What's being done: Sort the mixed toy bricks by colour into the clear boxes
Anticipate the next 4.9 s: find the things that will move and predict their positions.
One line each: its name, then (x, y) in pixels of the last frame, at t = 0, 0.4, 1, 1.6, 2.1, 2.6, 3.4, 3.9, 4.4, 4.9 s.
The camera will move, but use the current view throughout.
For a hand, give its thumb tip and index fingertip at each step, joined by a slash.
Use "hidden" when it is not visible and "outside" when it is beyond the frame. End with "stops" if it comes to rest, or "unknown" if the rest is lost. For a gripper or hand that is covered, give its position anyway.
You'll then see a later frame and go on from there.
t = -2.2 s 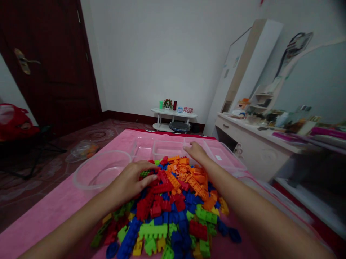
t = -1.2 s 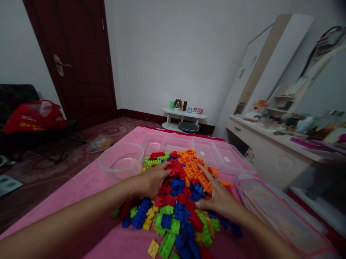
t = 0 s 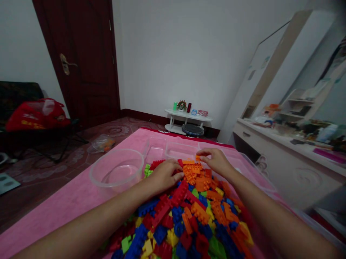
pile of mixed toy bricks: (184, 212) (180, 199) (180, 199) (180, 199) (182, 221) (181, 232) (185, 218) (185, 226) (194, 230) (194, 247)
small orange brick: (198, 158) hidden hidden (188, 152) hidden hidden hidden hidden hidden hidden
left hand: (183, 175)/(184, 175) (181, 175)/(190, 166) (181, 179)/(190, 170) (182, 178)/(190, 172) (176, 177)/(181, 170) (175, 176)/(181, 175) outside outside/(133, 204) outside/(176, 191) (185, 228)/(193, 177)
right hand: (200, 158)/(196, 157) (195, 159)/(194, 160) (188, 152)/(185, 152) (185, 148)/(186, 149) (232, 219)/(226, 199) outside outside outside/(234, 211) (210, 228)/(199, 207) (206, 202)/(197, 182)

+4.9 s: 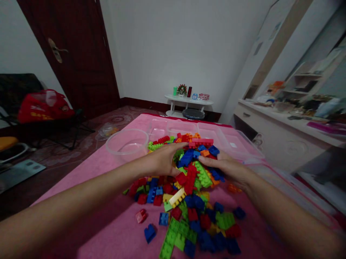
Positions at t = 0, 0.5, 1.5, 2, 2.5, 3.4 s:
left hand: (183, 177)/(190, 144) (154, 179)/(152, 159) (185, 149)/(181, 141) (188, 153)/(183, 148) unknown
right hand: (199, 157)/(193, 148) (224, 167)/(231, 161) (205, 151)/(205, 157) (194, 152)/(190, 148) (199, 144)/(199, 154) (213, 144)/(211, 154)

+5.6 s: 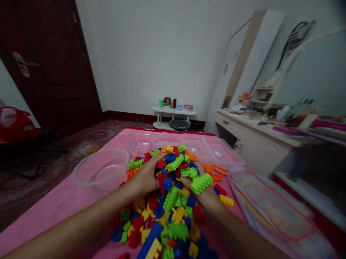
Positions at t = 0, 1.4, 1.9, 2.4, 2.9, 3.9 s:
pile of mixed toy bricks: (170, 193) (170, 198) (170, 181) (165, 193) (165, 187) (168, 183)
left hand: (170, 183)/(170, 154) outside (155, 256)/(162, 234) (166, 159)/(166, 155) (171, 169)/(172, 158) (158, 148)/(156, 143)

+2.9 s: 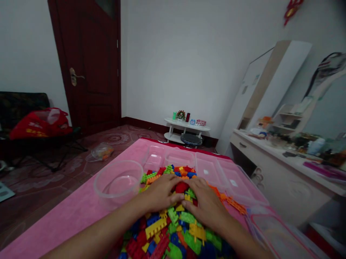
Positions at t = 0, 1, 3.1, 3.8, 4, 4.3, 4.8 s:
pile of mixed toy bricks: (176, 214) (176, 208) (175, 243) (186, 227) (179, 233) (183, 229) (188, 229)
left hand: (184, 197)/(185, 182) (172, 167)/(170, 161) (195, 182)/(201, 174) (188, 194)/(190, 188) (184, 189)/(187, 185) (188, 182)/(189, 178) (190, 195)/(191, 182)
right hand: (185, 200)/(182, 183) (183, 164)/(179, 161) unknown

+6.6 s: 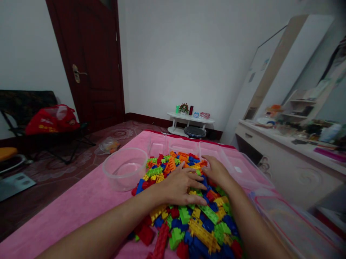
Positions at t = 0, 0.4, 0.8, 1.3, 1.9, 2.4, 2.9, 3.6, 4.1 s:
small clear plastic box: (157, 147) (157, 147) (157, 147) (157, 147) (157, 147) hidden hidden (158, 141) (149, 143)
left hand: (207, 208)/(211, 192) (196, 159)/(194, 151) (191, 161)/(190, 156) (186, 155)/(190, 154) (189, 150)/(193, 147) unknown
right hand: (205, 166)/(202, 155) (208, 165)/(205, 160) (208, 164)/(204, 160) (212, 159)/(208, 157) (215, 159)/(212, 157) (214, 159)/(210, 156) (212, 160)/(208, 157) stops

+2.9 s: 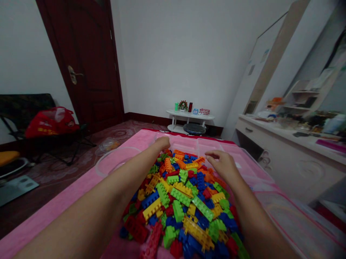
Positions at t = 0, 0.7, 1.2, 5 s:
round clear plastic bowl: (116, 162) (116, 162) (119, 168) (127, 157)
right hand: (208, 157)/(205, 154) (208, 155)/(203, 154) (207, 156)/(203, 154) (225, 148)/(227, 138)

